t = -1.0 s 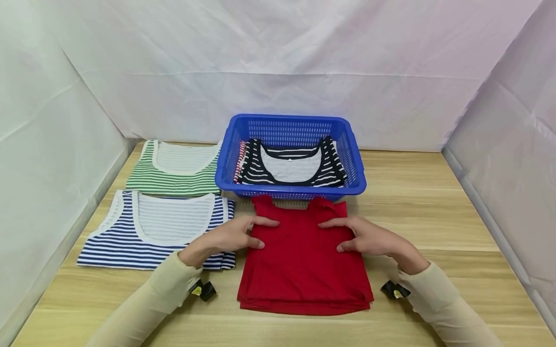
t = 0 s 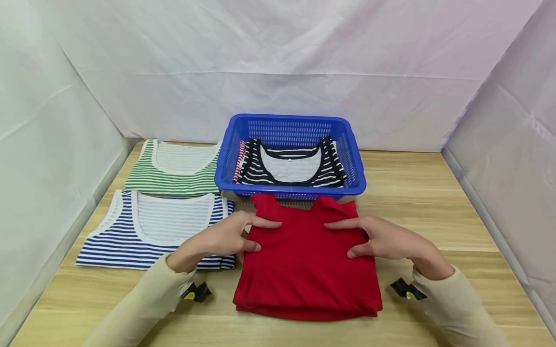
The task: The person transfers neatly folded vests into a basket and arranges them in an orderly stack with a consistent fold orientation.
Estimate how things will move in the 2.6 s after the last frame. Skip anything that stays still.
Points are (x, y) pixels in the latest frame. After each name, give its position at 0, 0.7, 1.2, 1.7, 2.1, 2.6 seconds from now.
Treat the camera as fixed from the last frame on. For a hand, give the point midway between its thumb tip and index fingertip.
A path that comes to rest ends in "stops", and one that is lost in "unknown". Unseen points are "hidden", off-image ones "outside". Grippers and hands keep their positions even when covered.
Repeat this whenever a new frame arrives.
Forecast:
red folded vest: (308, 258) (310, 240) (308, 222) (308, 196) (302, 171) (302, 152)
left hand: (269, 239) (265, 222) (261, 207) (259, 182) (253, 156) (259, 137)
right hand: (337, 242) (350, 225) (354, 207) (354, 174) (351, 153) (349, 138)

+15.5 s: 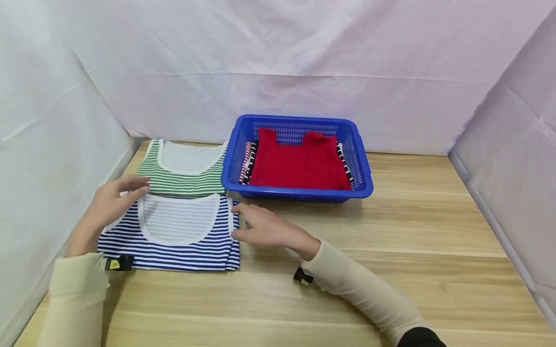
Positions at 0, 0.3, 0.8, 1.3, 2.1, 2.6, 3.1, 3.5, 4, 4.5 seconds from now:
blue and white striped folded vest: (169, 231) (169, 231) (169, 231) (169, 233) (172, 236) (176, 236) (172, 228) (168, 224) (183, 206) (215, 185)
left hand: (144, 183) (126, 183) (116, 194) (124, 203) (139, 217) (137, 220) (129, 214) (121, 202) (131, 184) (155, 168)
right hand: (229, 222) (227, 221) (223, 222) (219, 227) (218, 230) (224, 233) (223, 225) (221, 223) (234, 202) (256, 178)

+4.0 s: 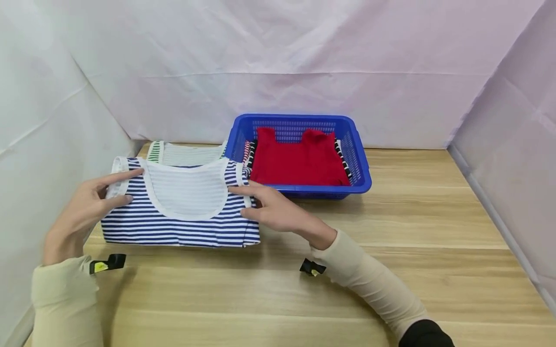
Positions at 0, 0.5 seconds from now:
blue and white striped folded vest: (182, 204) (211, 183)
left hand: (132, 185) (155, 169)
right hand: (233, 200) (255, 176)

